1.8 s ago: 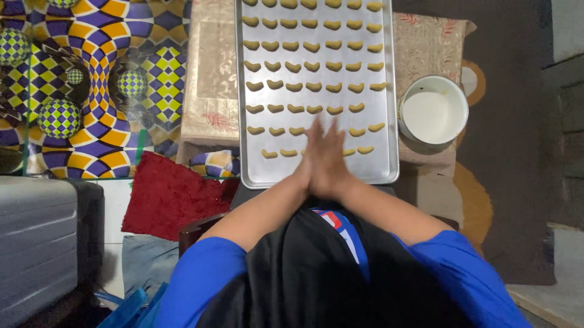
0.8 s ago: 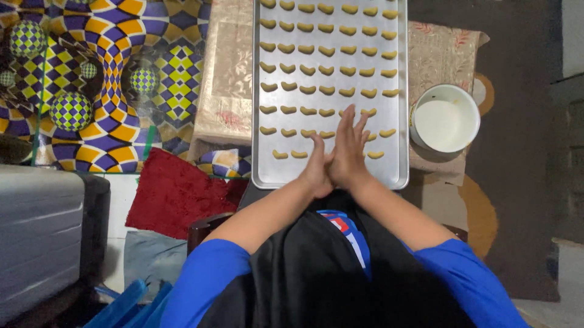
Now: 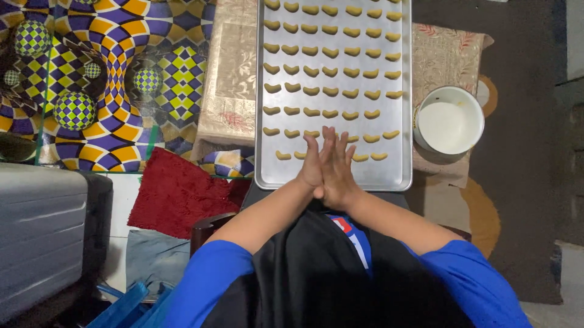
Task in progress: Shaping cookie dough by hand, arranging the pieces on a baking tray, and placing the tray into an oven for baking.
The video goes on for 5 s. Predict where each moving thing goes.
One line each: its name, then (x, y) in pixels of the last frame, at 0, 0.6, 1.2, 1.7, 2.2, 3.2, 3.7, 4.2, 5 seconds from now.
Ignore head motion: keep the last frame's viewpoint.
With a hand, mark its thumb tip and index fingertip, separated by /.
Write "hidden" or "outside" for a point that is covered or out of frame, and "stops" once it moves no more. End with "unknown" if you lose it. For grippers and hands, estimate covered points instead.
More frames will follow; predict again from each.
crescent-shaped cookie dough piece: hidden hidden (332, 164) (337, 163) (341, 162) (390, 116) stops
left hand: (302, 136)/(339, 126) (301, 136)/(336, 131) (298, 134)/(340, 136) (346, 141)/(338, 136) (337, 136)/(339, 146) (338, 140)/(339, 149) (312, 139)/(315, 140) (262, 129)/(264, 128) (292, 151)/(285, 138)
right hand: (306, 178)/(328, 131) (324, 152)/(354, 118) (329, 174)/(335, 157) (331, 173)/(331, 173) (350, 164)/(345, 163) (406, 119)/(396, 113) (399, 121)/(392, 120) (383, 126)/(381, 117) (345, 154)/(345, 146)

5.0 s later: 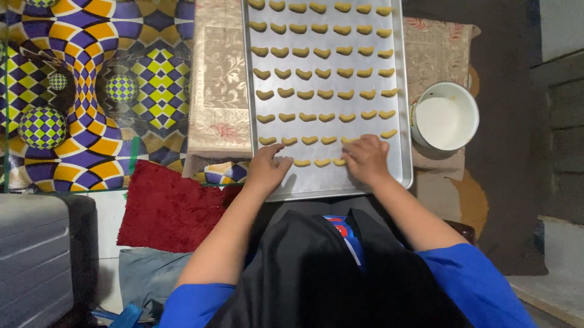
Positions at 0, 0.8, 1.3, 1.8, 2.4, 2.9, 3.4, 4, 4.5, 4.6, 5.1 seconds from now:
left hand: (292, 160)/(283, 146) (278, 169)/(278, 168) (281, 168)/(280, 167) (278, 166)/(277, 168) (278, 165)/(278, 166) (279, 164)/(278, 166) (283, 168)/(282, 168) (278, 164)/(278, 163) (274, 166)/(276, 162) (274, 166)/(276, 162) (272, 171)/(273, 164)
right hand: (344, 155)/(344, 147) (342, 166)/(347, 154) (319, 169)/(320, 161) (317, 173)/(319, 164) (298, 169)/(299, 165) (324, 171)/(328, 155) (336, 169)/(338, 163) (355, 166)/(357, 160) (357, 155)/(358, 148) (355, 150)/(355, 141) (352, 147)/(354, 138)

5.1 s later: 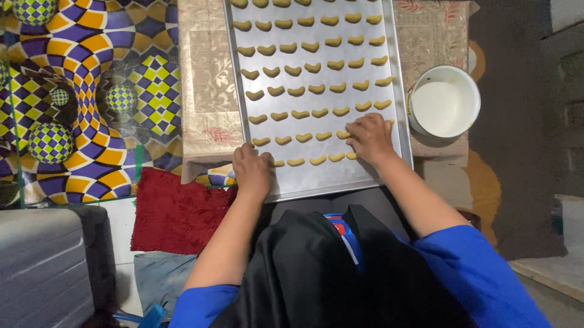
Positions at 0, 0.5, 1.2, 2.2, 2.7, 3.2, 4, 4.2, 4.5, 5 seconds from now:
metal baking tray: (316, 88) (316, 88) (316, 88) (318, 87) (310, 75) (310, 69) stops
left hand: (268, 171)/(268, 164) (268, 176)/(267, 165) (267, 175)/(266, 165) (257, 175)/(250, 173) (241, 151)/(236, 153) (241, 144)/(237, 150) stops
right hand: (349, 141)/(350, 132) (364, 137)/(366, 129) (384, 130)/(383, 122) (402, 136)/(409, 136) (392, 123)/(396, 124) (393, 113)/(393, 118) (392, 108)/(393, 115) stops

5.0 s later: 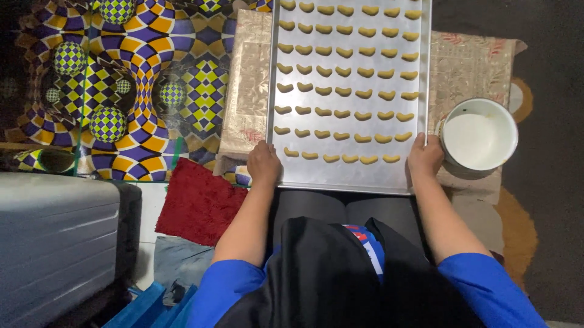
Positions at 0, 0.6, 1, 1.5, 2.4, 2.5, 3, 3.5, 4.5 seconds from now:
metal baking tray: (346, 87) (345, 81) (346, 77) (343, 77) (335, 23) (349, 9) outside outside outside
left hand: (272, 147)/(268, 152) (272, 147)/(268, 152) (272, 141)/(267, 144) (272, 106)/(268, 106) (262, 53)/(259, 59) (265, 45)/(262, 50) outside outside outside
right hand: (422, 133)/(423, 140) (421, 133)/(422, 142) (419, 128)/(422, 136) (421, 109)/(418, 118) (430, 44)/(430, 52) (454, 32)/(454, 43) outside outside outside

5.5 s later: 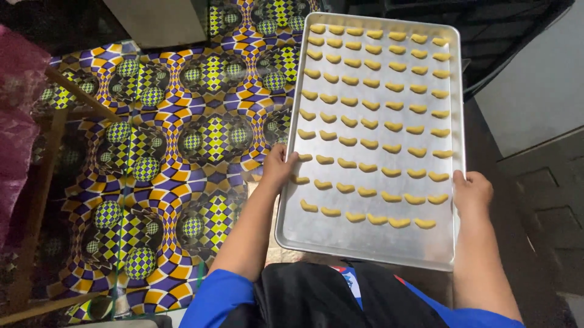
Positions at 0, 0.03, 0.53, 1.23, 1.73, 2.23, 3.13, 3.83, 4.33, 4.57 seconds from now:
metal baking tray: (373, 129) (372, 130) (320, 129) (290, 142) (258, 111) (243, 130) (190, 2) outside outside outside
left hand: (296, 154)/(292, 155) (294, 153)/(291, 154) (249, 143)/(248, 144) (229, 148)/(230, 147) (210, 110)/(207, 111) (201, 119)/(197, 119) (158, 16)/(148, 17) outside outside outside
right hand: (458, 173)/(459, 184) (457, 173)/(457, 184) (416, 186)/(418, 198) (392, 208)/(391, 219) (348, 191)/(353, 200) (337, 226)/(341, 235) (291, 102)/(292, 116) (315, 19)/(312, 30) outside outside

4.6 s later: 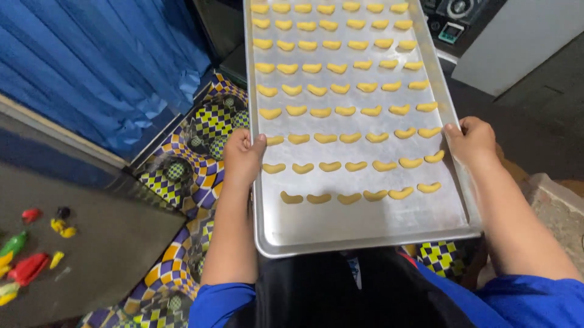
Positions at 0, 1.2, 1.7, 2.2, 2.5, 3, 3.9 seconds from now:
metal baking tray: (345, 98) outside outside outside outside outside outside
left hand: (262, 137)/(252, 149) outside (178, 27)/(193, 18) outside outside outside outside
right hand: (450, 127)/(456, 139) (354, 28)/(365, 29) (250, 46)/(259, 52) (291, 11)/outside outside outside outside

